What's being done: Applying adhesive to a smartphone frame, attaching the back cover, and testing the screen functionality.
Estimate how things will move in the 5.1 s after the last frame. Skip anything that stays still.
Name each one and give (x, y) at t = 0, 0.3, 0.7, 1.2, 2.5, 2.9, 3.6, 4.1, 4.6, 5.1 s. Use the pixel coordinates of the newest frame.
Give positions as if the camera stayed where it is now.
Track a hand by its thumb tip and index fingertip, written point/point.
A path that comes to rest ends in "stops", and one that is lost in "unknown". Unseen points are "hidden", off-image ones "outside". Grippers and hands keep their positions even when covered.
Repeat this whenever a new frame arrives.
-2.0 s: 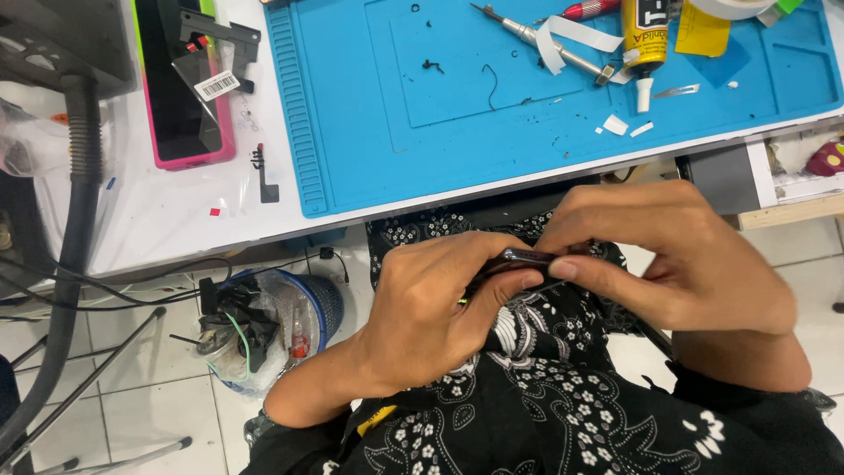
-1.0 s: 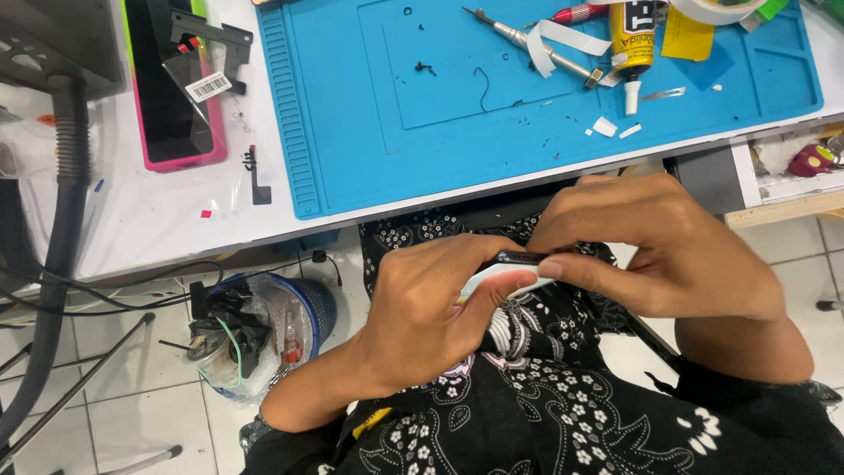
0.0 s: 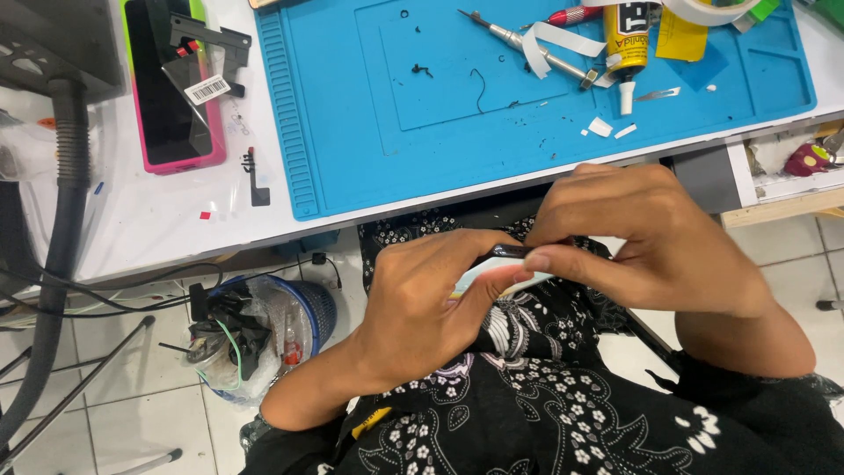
left hand: (523, 271)/(510, 249) (513, 270)/(506, 246) (504, 276)/(510, 252) (508, 270)/(516, 262) (498, 267)/(480, 244) (508, 287)/(493, 266) (510, 267)/(496, 249) (521, 276)/(507, 253) (512, 269)/(504, 253) (510, 270)/(499, 254)
right hand: (530, 257)/(539, 261) (540, 262)/(525, 258) (504, 265)/(557, 259) (497, 273)/(560, 262) (548, 290)/(535, 236) (574, 276)/(545, 251) (552, 267)/(556, 261) (533, 277)/(556, 273) (538, 274)/(545, 268) (542, 271)/(524, 268)

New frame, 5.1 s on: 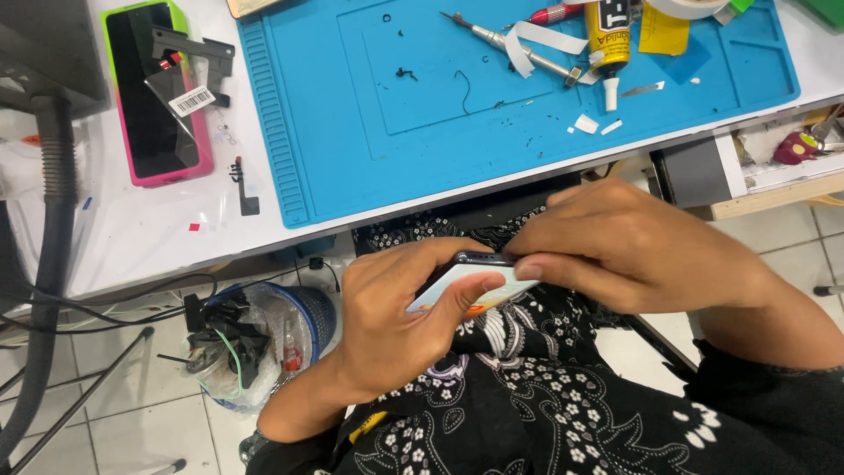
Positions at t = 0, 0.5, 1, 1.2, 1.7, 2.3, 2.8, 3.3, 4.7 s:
dark-framed smartphone: (480, 282) (472, 282) (468, 286) (471, 284) (474, 292) (479, 289) (477, 282) (466, 285) (447, 232)
clear OLED-printed protective film: (477, 290) (470, 288) (465, 293) (469, 291) (474, 299) (477, 296) (471, 293) (465, 290) (445, 238)
left hand: (495, 273)/(484, 257) (491, 274)/(484, 254) (490, 277)/(479, 257) (491, 279)/(481, 254) (481, 279)/(487, 264) (499, 286)/(490, 263) (478, 269)/(482, 255) (466, 259)/(450, 241) (374, 147)/(380, 169)
right hand: (527, 273)/(511, 270) (506, 263)/(500, 260) (481, 267)/(505, 264) (512, 270)/(511, 265) (473, 281)/(540, 267) (500, 270)/(529, 277) (452, 285)/(494, 247) (505, 275)/(515, 247) (486, 360)/(435, 264)

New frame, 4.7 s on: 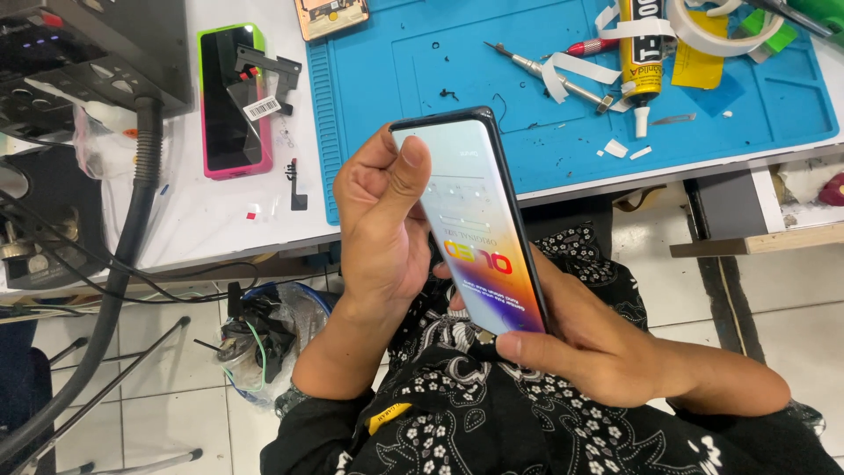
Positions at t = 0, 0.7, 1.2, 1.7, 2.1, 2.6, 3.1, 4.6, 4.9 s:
dark-framed smartphone: (475, 224) (499, 233) (507, 274) (510, 285) (517, 289) (526, 293) (529, 296) (520, 294) (521, 289)
clear OLED-printed protective film: (472, 230) (497, 238) (502, 279) (508, 290) (517, 297) (526, 301) (528, 303) (520, 302) (518, 294)
left hand: (418, 144)/(421, 166) (460, 183)/(470, 166) (506, 253)/(504, 228) (513, 277)/(513, 254) (528, 284)/(521, 259) (535, 285)/(527, 266) (533, 288)/(530, 270) (526, 287)/(517, 266) (517, 276)/(512, 260)
right hand: (501, 342)/(461, 256) (533, 243)/(536, 206) (532, 283)/(530, 253) (564, 289)/(551, 270) (542, 260)/(571, 288) (533, 267)/(560, 284) (532, 268)/(558, 285) (520, 263)/(549, 279) (527, 267)/(533, 272)

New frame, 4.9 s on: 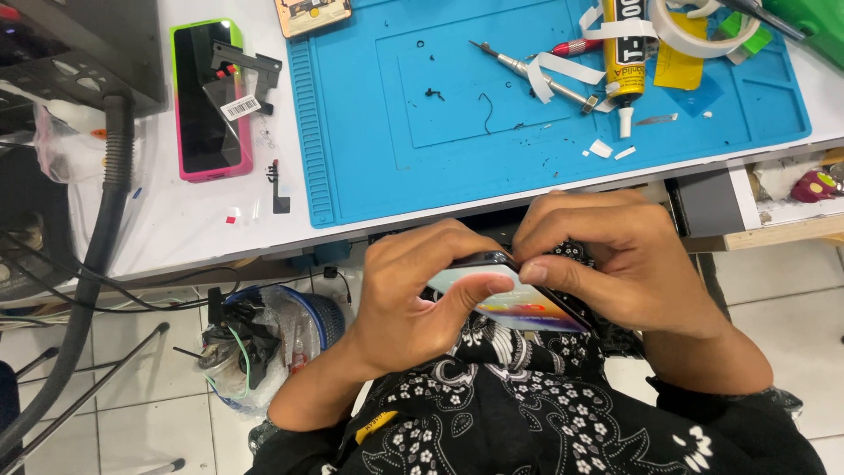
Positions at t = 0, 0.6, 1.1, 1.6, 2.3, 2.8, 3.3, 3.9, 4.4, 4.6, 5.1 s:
dark-framed smartphone: (512, 293) (511, 299) (507, 296) (504, 293) (463, 258) (466, 223) (518, 195) (566, 198) (513, 229) (524, 217) (563, 156)
clear OLED-printed protective film: (509, 298) (512, 306) (507, 302) (504, 300) (460, 262) (464, 228) (518, 196) (572, 200) (516, 232) (527, 231) (524, 296)
left hand: (508, 280)/(502, 263) (518, 289)/(506, 274) (510, 286)/(498, 265) (500, 280)/(496, 270) (379, 227)/(385, 216) (337, 189)/(348, 198) (407, 202)/(405, 177) (459, 194)/(429, 164) (521, 115)/(512, 129) (538, 153)/(519, 167) (495, 385)/(486, 389)
right hand: (518, 270)/(522, 275) (506, 266)/(537, 279) (505, 268)/(529, 281) (503, 266)/(519, 279) (653, 185)/(581, 196) (528, 249)/(525, 232) (794, 141)/(583, 152) (683, 147)/(507, 147) (609, 172)/(451, 229) (626, 155)/(461, 186) (679, 99)/(512, 100)

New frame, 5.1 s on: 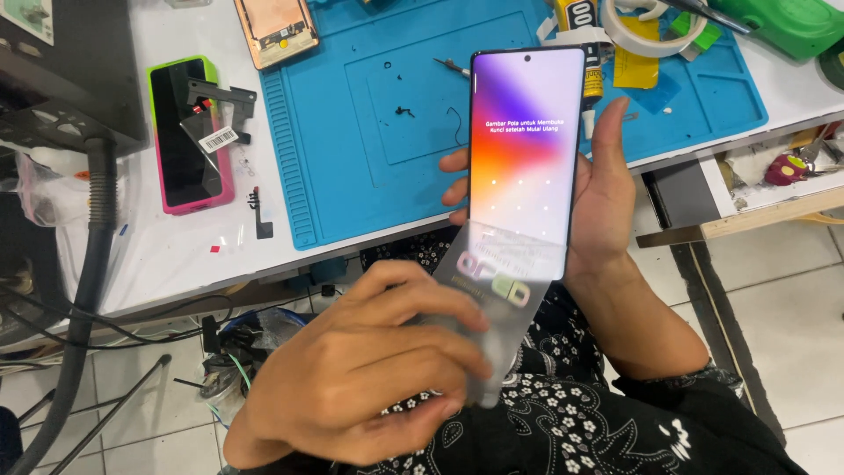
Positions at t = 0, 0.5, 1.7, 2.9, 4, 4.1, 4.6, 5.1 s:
dark-framed smartphone: (522, 164) (528, 157) (472, 228) (473, 293) (459, 304) stops
clear OLED-printed protective film: (488, 303) (267, 176) (315, 163) stops
left hand: (460, 393)/(455, 398) (256, 69)/(250, 77) (433, 171)/(437, 137) (477, 266)/(460, 244) (475, 284)/(470, 271) (482, 289)/(479, 273) (482, 286)/(479, 271) (472, 281)/(466, 270)
right hand: (621, 103)/(469, 114) (622, 98)/(473, 102) (569, 168)/(419, 239) (548, 240)/(521, 229) (518, 269)/(544, 277) (498, 268)/(555, 274) (506, 268)/(538, 276) (522, 271)/(506, 269)

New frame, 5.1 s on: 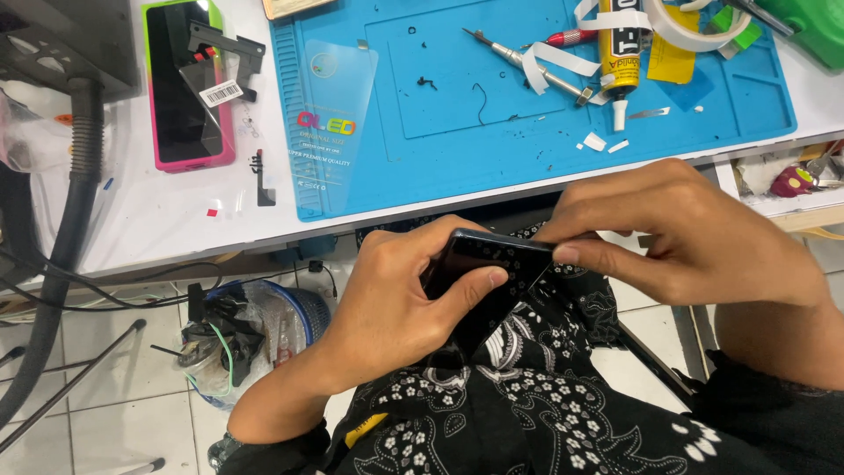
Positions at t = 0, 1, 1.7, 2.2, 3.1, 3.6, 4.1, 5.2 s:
dark-framed smartphone: (483, 292) (483, 295) (481, 291) (474, 283) (463, 276) (382, 275) (190, 240) (207, 100)
left hand: (504, 268)/(493, 257) (507, 274)/(500, 256) (512, 272)/(502, 259) (499, 253)/(493, 233) (478, 238)/(466, 228) (386, 236)/(380, 227) (171, 180)/(187, 182) (195, 55)/(191, 51)
right hand: (557, 262)/(538, 259) (546, 264)/(550, 271) (514, 256)/(576, 253) (519, 238)/(505, 209) (556, 204)/(523, 182) (455, 72)/(427, 74) outside unknown

